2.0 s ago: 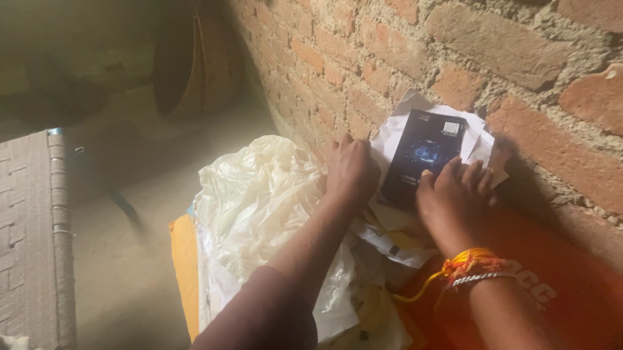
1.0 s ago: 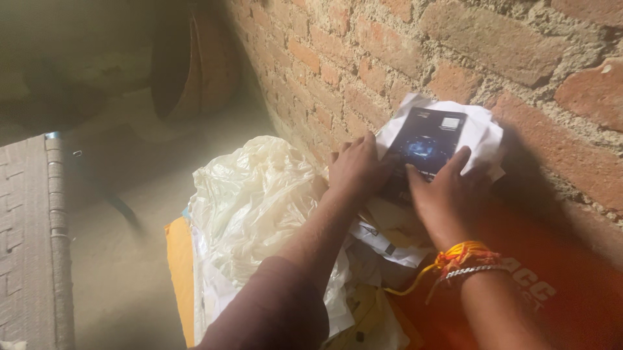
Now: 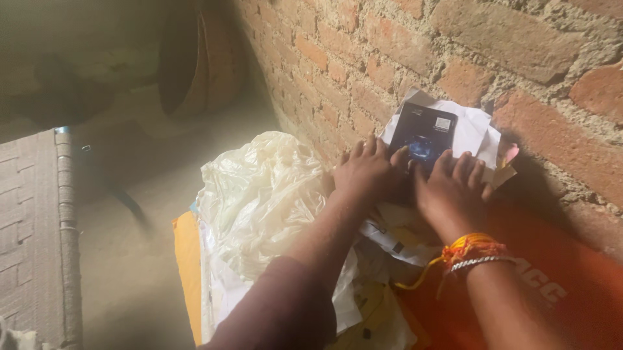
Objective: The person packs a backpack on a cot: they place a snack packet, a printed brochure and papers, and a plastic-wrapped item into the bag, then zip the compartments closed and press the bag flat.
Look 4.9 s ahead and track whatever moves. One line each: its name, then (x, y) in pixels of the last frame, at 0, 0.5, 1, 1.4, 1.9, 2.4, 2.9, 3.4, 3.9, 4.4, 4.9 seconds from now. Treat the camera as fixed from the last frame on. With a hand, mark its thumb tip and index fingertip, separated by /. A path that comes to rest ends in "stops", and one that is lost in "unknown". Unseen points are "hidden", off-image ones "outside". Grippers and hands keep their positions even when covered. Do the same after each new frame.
left hand: (406, 148)/(378, 133) (386, 129)/(366, 111) (293, 185)/(279, 162) (300, 191)/(284, 167) (299, 177)/(275, 148) (234, 213)/(197, 187) (134, 290)/(90, 256) outside outside outside outside
right hand: (418, 163)/(450, 149) (413, 146)/(446, 115) (308, 200)/(312, 169) (317, 204)/(320, 180) (315, 185)/(317, 155) (257, 214)/(275, 170) (165, 286)/(189, 235) (78, 340)/(110, 281) outside outside outside

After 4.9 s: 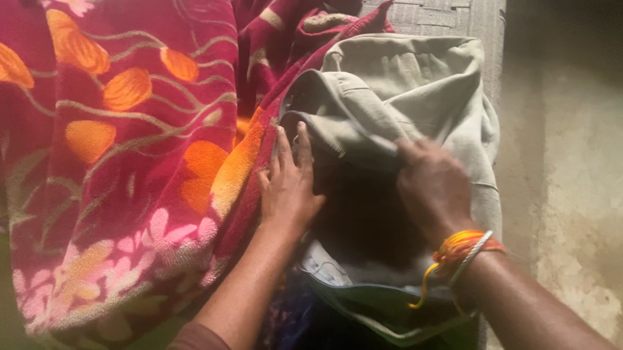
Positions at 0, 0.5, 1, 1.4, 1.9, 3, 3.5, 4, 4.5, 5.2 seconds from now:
left hand: (325, 197)/(299, 119) (315, 136)/(319, 119) (316, 123)/(316, 108) (313, 129)/(316, 103) (329, 157)/(323, 114) (331, 175)/(332, 149) (305, 97)/(299, 94) (254, 22)/(248, 38) (262, 36)/(270, 13) (316, 121)/(317, 74)
right hand: (408, 159)/(398, 151) (406, 121)/(424, 90) (375, 206)/(370, 195) (377, 213)/(372, 203) (385, 239)/(379, 230) (417, 228)/(407, 212) (405, 133)/(408, 143) (448, 254)/(416, 250) (494, 109)/(457, 32) (435, 126)/(408, 70)

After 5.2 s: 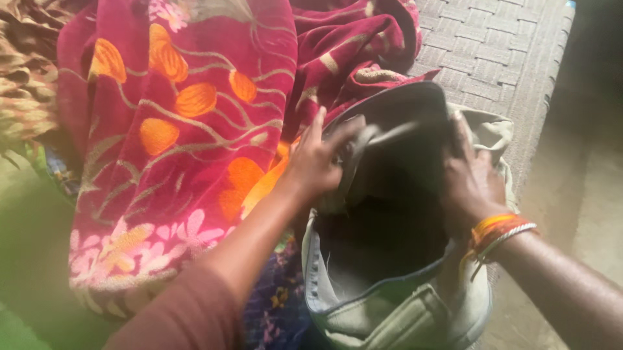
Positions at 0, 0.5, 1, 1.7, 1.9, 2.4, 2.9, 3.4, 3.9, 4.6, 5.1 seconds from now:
left hand: (347, 160)/(358, 120) (315, 150)/(331, 115) (335, 145)/(339, 114) (336, 152)/(337, 136) (355, 146)/(335, 131) (380, 153)/(388, 141) (359, 137)/(372, 126) (340, 157)/(354, 128) (335, 179)/(357, 125) (342, 183)/(354, 136) (364, 148)/(360, 143)
right hand: (459, 190)/(444, 133) (496, 137)/(517, 74) (496, 147)/(496, 121) (415, 156)/(426, 132) (442, 186)/(425, 165) (451, 136)/(438, 121) (495, 129)/(499, 112) (417, 142)/(415, 128) (396, 176)/(397, 169) (399, 163)/(399, 164) (417, 157)/(410, 172)

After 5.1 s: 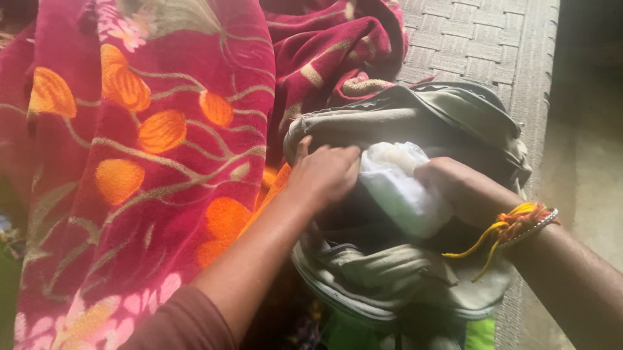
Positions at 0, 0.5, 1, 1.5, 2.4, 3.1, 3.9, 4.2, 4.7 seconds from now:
small white plastic-wrapped item: (401, 187) (356, 171) (345, 177) (350, 171) (348, 155) (444, 158) outside outside outside
left hand: (362, 169)/(356, 162) (345, 187)/(341, 153) (330, 162)/(341, 143) (333, 156)/(339, 137) (313, 133)/(311, 111) (414, 131)/(418, 126) (592, 215)/(598, 155) outside outside
right hand: (422, 176)/(415, 191) (425, 186)/(431, 178) (414, 193)/(424, 191) (382, 206)/(387, 203) (445, 179)/(432, 186) (489, 154)/(449, 160) outside outside outside

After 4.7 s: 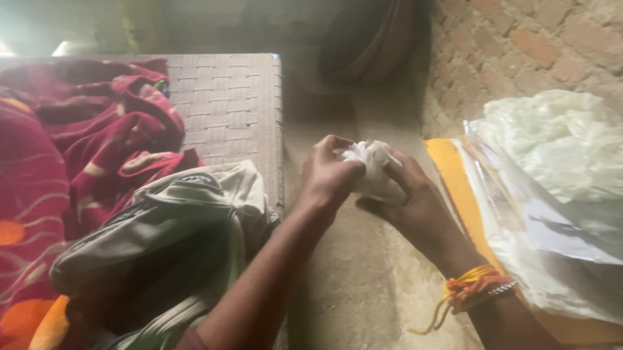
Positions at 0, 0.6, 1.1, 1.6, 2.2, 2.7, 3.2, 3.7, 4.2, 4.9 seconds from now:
small white plastic-wrapped item: (374, 170) (511, 142) outside outside hidden hidden outside outside outside outside
left hand: (360, 167)/(351, 148) (458, 136)/(450, 144) (519, 160)/(510, 130) outside outside outside outside outside outside outside
right hand: (359, 200)/(378, 147) (479, 168)/(496, 149) (564, 194)/(591, 165) outside outside outside outside outside outside outside

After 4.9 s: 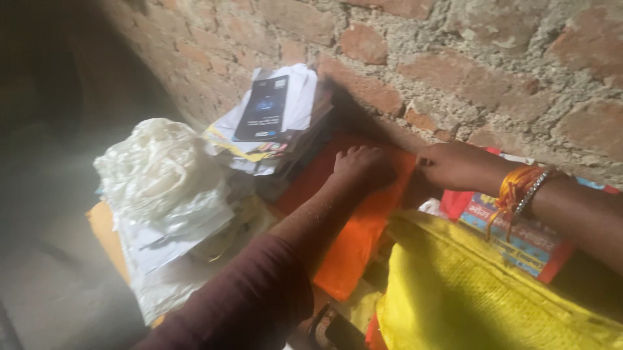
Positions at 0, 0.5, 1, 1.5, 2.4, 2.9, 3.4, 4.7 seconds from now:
left hand: (388, 174)/(380, 160) (330, 165)/(306, 143) (213, 208)/(204, 188) (65, 277)/(46, 241) outside outside outside outside
right hand: (422, 169)/(420, 168) (344, 164)/(347, 162) (252, 183)/(256, 176) (104, 253)/(117, 236) outside outside outside outside

